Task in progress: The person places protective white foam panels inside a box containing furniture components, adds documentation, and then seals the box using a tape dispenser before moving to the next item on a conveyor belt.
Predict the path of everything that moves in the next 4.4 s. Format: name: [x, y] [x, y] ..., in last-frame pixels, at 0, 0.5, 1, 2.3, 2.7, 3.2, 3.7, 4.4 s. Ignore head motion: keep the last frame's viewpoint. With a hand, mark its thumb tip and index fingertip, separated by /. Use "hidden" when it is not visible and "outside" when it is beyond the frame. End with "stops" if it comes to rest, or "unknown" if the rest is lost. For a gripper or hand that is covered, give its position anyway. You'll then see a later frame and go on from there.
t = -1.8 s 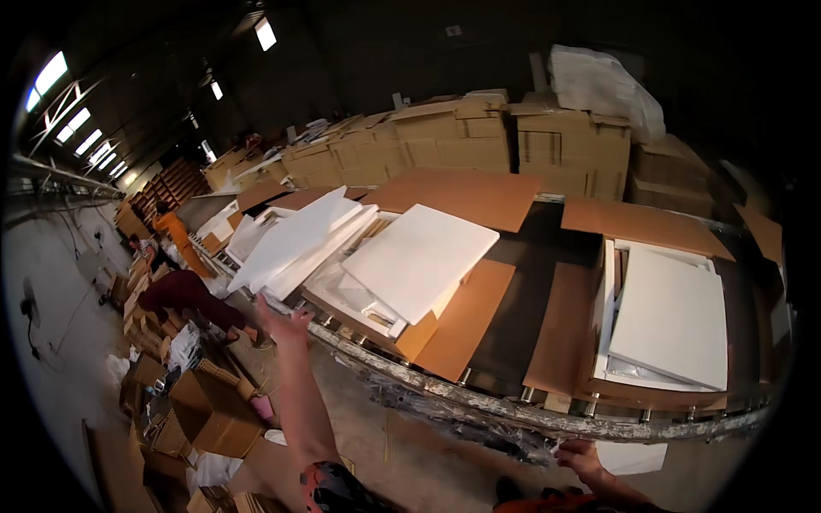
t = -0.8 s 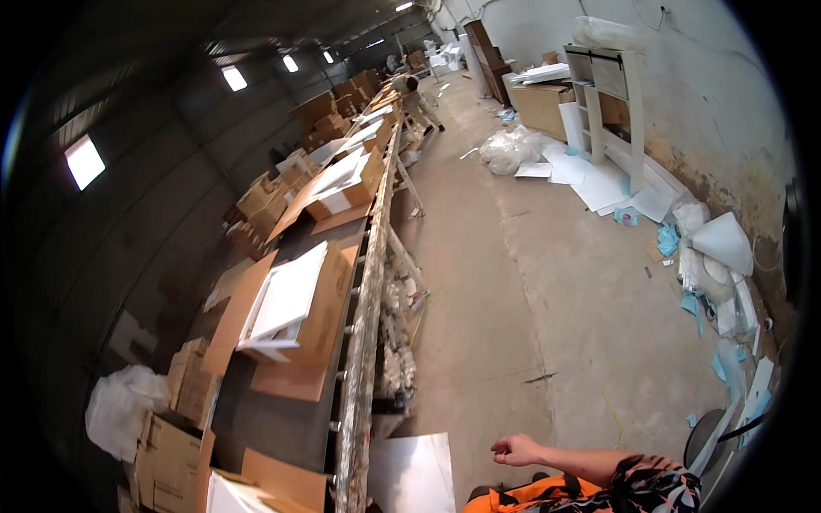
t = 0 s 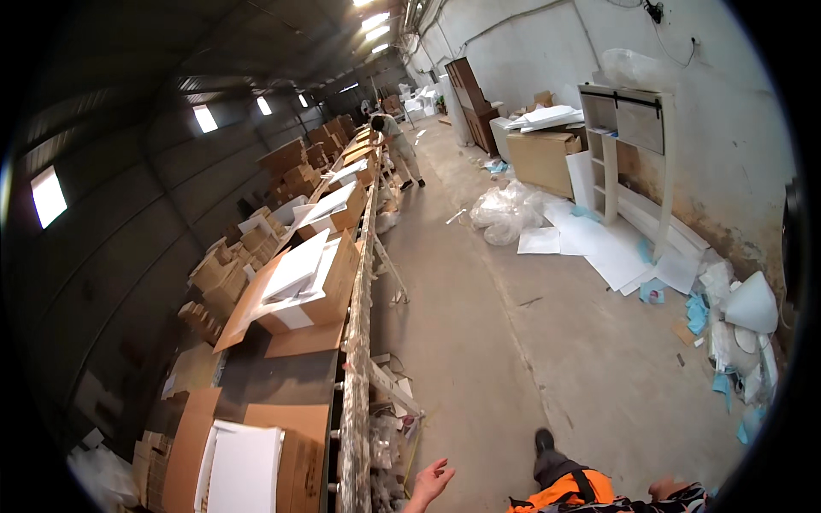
blue and orange tape dispenser: hidden hidden [363, 169] [362, 182] [357, 202] [351, 157] [370, 155] [369, 167]
left hand: [454, 469]/[446, 460] [415, 409]/[414, 407] [434, 270]/[433, 272] [367, 199]/[356, 199] [364, 212]/[357, 214] [359, 163]/[356, 162] [359, 162]/[354, 161] [353, 185]/[352, 191]
right hand: [649, 493]/[650, 494] [554, 339]/[557, 339] [580, 344]/[582, 344] [493, 223]/[494, 225] [442, 175]/[444, 176] [375, 149]/[372, 150] [373, 159]/[371, 160] [366, 169]/[362, 173]

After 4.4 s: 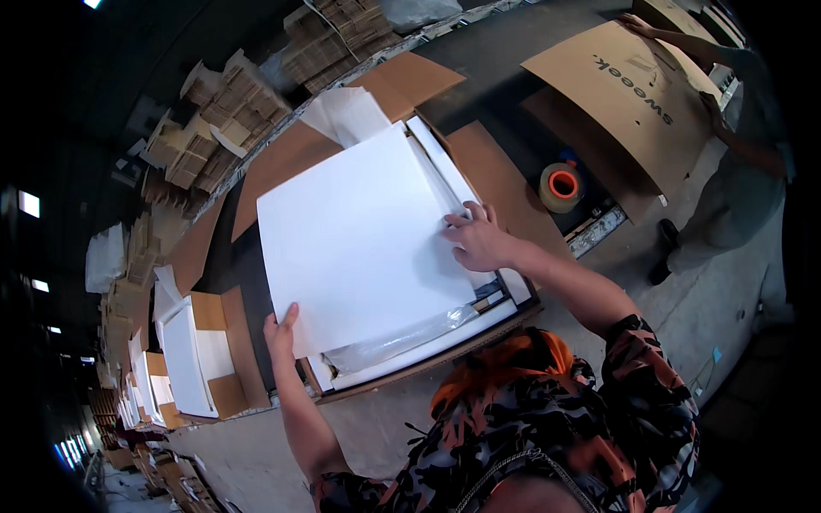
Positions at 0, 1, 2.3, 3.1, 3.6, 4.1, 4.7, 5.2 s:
white foam panel: [362, 244] [249, 336] [248, 343] stops
printed instruction sheet: hidden [367, 231] [367, 231] [351, 213] [410, 275] [390, 270] [383, 234] [366, 218]
left hand: [287, 308]/[274, 318] [241, 396]/[252, 397] [394, 350]/[372, 309] [400, 342]/[388, 304] [415, 343]/[414, 305] [378, 296]/[358, 276] [369, 268]/[372, 264] [343, 251]/[350, 246]
right hand: [458, 251]/[445, 233] [396, 351]/[377, 330] [401, 333]/[384, 298] [408, 260]/[384, 224] [454, 301]/[444, 274] [428, 322]/[399, 305] [487, 311]/[478, 280] [481, 320]/[475, 294]

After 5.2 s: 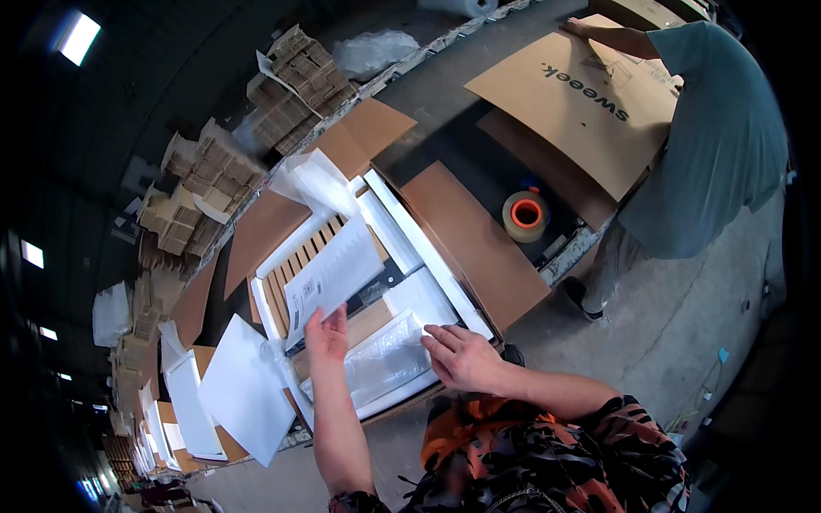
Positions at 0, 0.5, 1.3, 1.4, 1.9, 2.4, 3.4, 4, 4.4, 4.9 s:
white foam panel: [248, 389] [248, 389] [248, 389] [248, 389] [266, 370] [239, 374] [378, 299] [382, 296] [389, 298] [385, 288]
left hand: [317, 307]/[325, 300] [360, 397]/[334, 370] [371, 386]/[343, 360] [341, 401]/[327, 379] [275, 446]/[277, 441] [249, 449]/[238, 443] [360, 414]/[317, 386] [373, 397]/[342, 363] [377, 391]/[346, 358] [409, 414]/[369, 374]
right hand: [437, 361]/[427, 340] [403, 378]/[388, 344] [439, 382]/[441, 344] [442, 378]/[442, 348] [490, 332]/[485, 318] [489, 334]/[482, 325] [454, 369]/[469, 328] [404, 355]/[395, 304] [404, 398]/[388, 346] [406, 393]/[393, 344]

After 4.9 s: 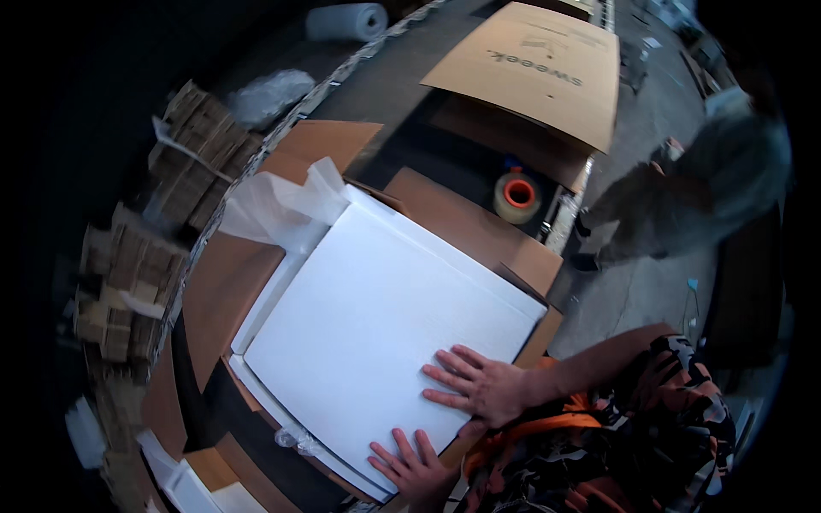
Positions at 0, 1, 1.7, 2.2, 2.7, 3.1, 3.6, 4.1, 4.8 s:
blue and orange tape dispenser: [517, 194] [517, 194] [517, 194] [517, 194] [517, 194] [517, 194] [517, 194] [517, 194] [602, 198]
white foam panel: [382, 333] [434, 357] hidden hidden hidden hidden hidden hidden hidden
sweeek cardboard box of furniture parts: [382, 336] [382, 313] [388, 293] [385, 287] [400, 276] [373, 277] [360, 268] [421, 272] [405, 277]
left hand: [465, 450]/[409, 430] [457, 442]/[423, 419] [501, 457]/[496, 445] [474, 399]/[453, 354] [476, 386]/[465, 341] [291, 181]/[283, 189] [282, 173]/[266, 181] [503, 340]/[493, 318] [523, 348]/[499, 294]
right hand: [462, 432]/[425, 390] [483, 213]/[469, 187] [505, 352]/[496, 321] [524, 366]/[519, 346] [506, 330]/[506, 296] [521, 323]/[514, 292] [535, 320]/[527, 305] [567, 324]/[549, 318] [604, 209]/[599, 187]

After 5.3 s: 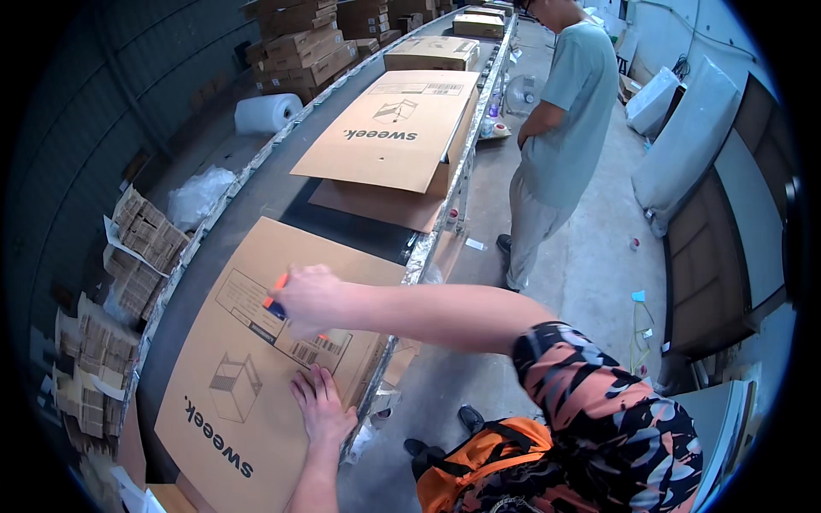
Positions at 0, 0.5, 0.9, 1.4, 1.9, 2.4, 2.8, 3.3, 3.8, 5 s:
blue and orange tape dispenser: [293, 305] [374, 346] [428, 367] [420, 380] [272, 274] [320, 246] stops
sweeek cardboard box of furniture parts: [263, 359] [272, 373] [278, 367] [275, 369] [262, 387] [256, 392] [242, 409] [260, 418] [264, 415] [261, 363]
left hand: [355, 409]/[320, 369] [357, 414]/[331, 372] [361, 413]/[332, 370] [362, 408]/[335, 371] [371, 403]/[346, 363] [381, 387]/[351, 364] [338, 447]/[321, 444] [325, 454]/[310, 450] [324, 443]/[326, 443] [342, 429]/[343, 423]
right hand: [308, 326]/[289, 300] [359, 346]/[348, 335] [458, 386]/[414, 363] [435, 380]/[417, 372] [273, 275]/[262, 250] [325, 357]/[313, 346] [288, 360]/[277, 349] [166, 354]/[177, 330] [173, 352]/[180, 334] [367, 422]/[307, 382]

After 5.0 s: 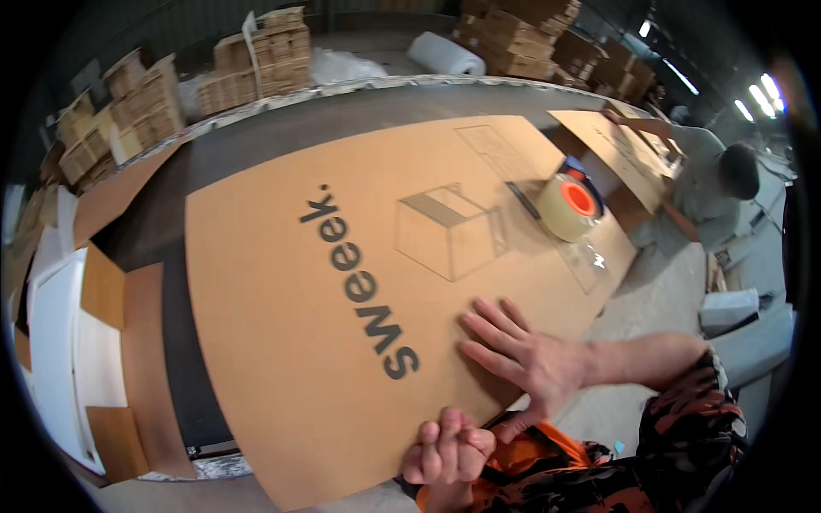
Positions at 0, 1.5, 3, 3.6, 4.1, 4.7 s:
blue and orange tape dispenser: [571, 201] [571, 201] [571, 201] [571, 201] [600, 205] [596, 290]
sweeek cardboard box of furniture parts: [410, 269] [462, 256] [483, 244] [496, 239] [501, 245] hidden
left hand: [469, 430]/[459, 418] [302, 151]/[283, 145] [372, 316]/[365, 263] [480, 416]/[472, 353] [492, 402]/[509, 335] unknown
right hand: [504, 435]/[470, 342] [469, 434]/[474, 402] [514, 421]/[526, 406] [608, 288]/[617, 288] [604, 201]/[590, 188] [593, 288]/[581, 276]

